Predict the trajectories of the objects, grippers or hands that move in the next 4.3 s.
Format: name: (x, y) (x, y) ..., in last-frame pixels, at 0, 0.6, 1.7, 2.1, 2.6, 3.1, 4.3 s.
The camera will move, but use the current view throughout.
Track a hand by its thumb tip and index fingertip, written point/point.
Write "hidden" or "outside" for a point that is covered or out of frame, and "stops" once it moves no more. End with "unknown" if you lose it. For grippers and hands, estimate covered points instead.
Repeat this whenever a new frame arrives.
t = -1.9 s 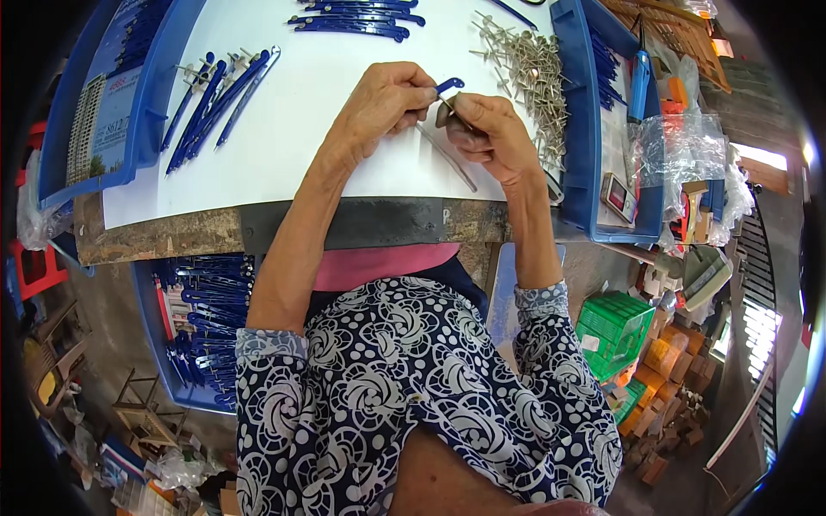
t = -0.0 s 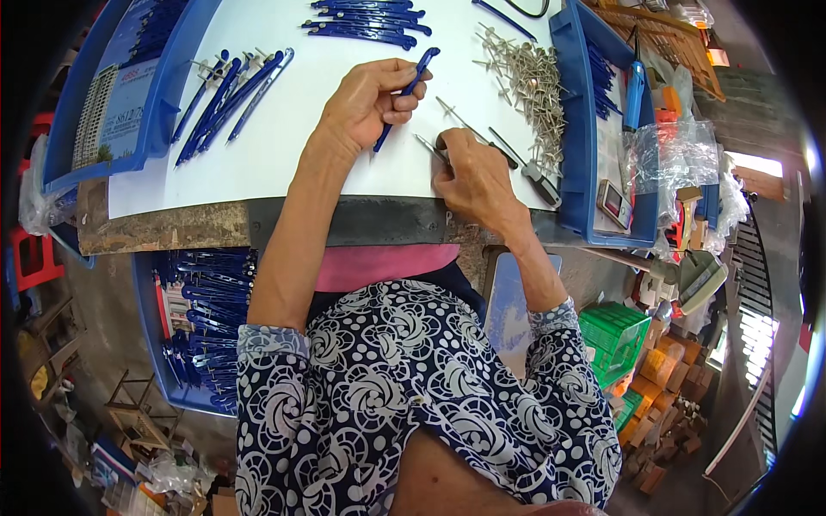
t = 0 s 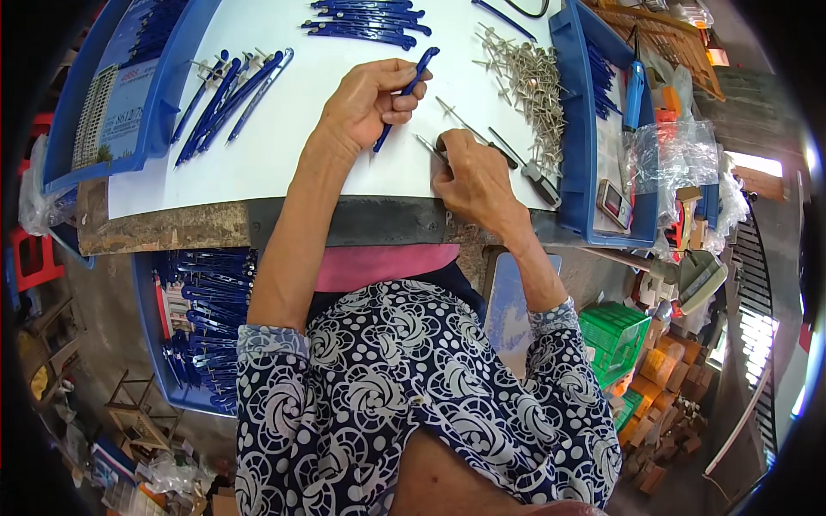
blue plastic hair clip: (405, 95) (407, 96) (415, 101) (419, 99) (417, 95) (421, 100) (428, 127)
flat silver metal tool: (435, 152) (447, 132) (454, 111) (453, 110) (440, 96) (461, 100) (484, 118)
left hand: (414, 70)/(424, 77) (415, 72)/(427, 80) (429, 77)/(432, 85) (434, 82)/(435, 88) (429, 72)/(428, 76) (430, 76)/(440, 81) (445, 110)/(452, 111)
right hand: (448, 165)/(450, 148) (445, 140)/(456, 134) (453, 117)/(454, 104) (451, 115)/(452, 105) (435, 101)/(436, 89) (460, 110)/(456, 93) (487, 127)/(480, 121)

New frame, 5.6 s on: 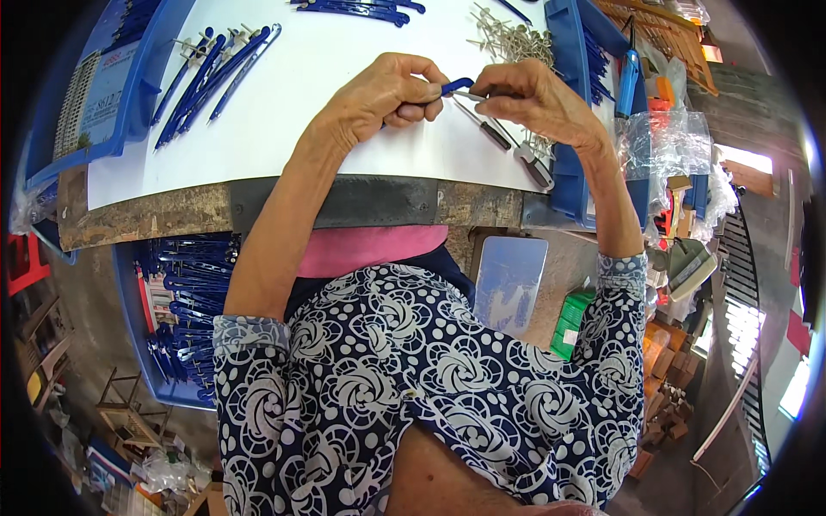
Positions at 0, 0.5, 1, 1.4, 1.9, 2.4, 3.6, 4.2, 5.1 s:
blue plastic hair clip: (427, 99) (438, 62) (417, 62) (407, 68) (404, 68) (394, 75) (409, 82) (423, 71) (430, 65)
flat silver metal tool: (483, 99) (469, 88) (441, 79) (439, 78) (440, 100) (437, 126) (439, 136) stops
dark-handled pick tool: (485, 126) (485, 126) (485, 126) (485, 126) (485, 126) (485, 126) (453, 78) (457, 82) (472, 91)
left hand: (439, 95)/(446, 98) (445, 70)/(450, 67) (419, 47)/(429, 52) (407, 37)/(421, 44) (407, 40)/(420, 46) (404, 47)/(416, 50) (420, 56)/(431, 61) (436, 64)/(437, 62) (443, 74)/(443, 66)
right hand: (487, 113)/(485, 109) (464, 91)/(460, 84) (434, 80)/(437, 72) (431, 86)/(438, 75) (433, 107)/(439, 95) (431, 128)/(436, 113) (437, 78)/(434, 75) (447, 78)/(442, 80) (448, 89)/(453, 80)

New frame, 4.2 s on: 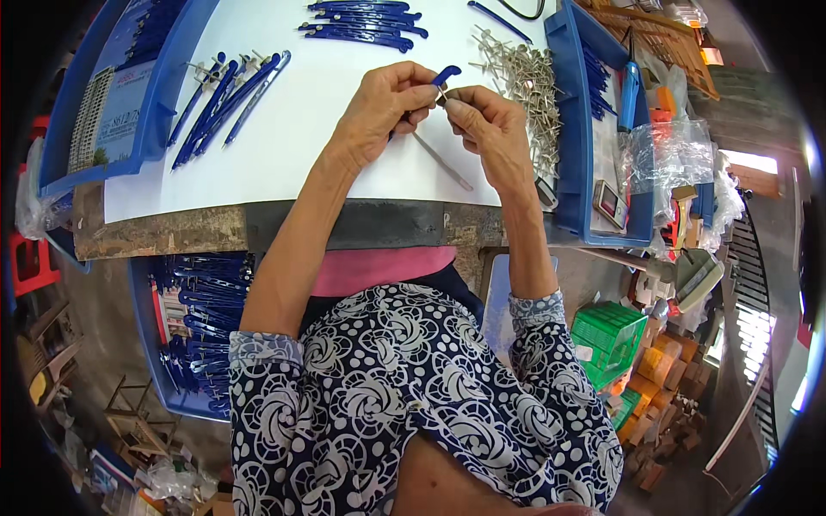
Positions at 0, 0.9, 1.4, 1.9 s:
dark-handled pick tool: (456, 110) (470, 117) (472, 117) (461, 126)
left hand: (437, 89)/(438, 87) (444, 99)/(444, 90) (448, 105)/(450, 95) (447, 107)/(451, 104)

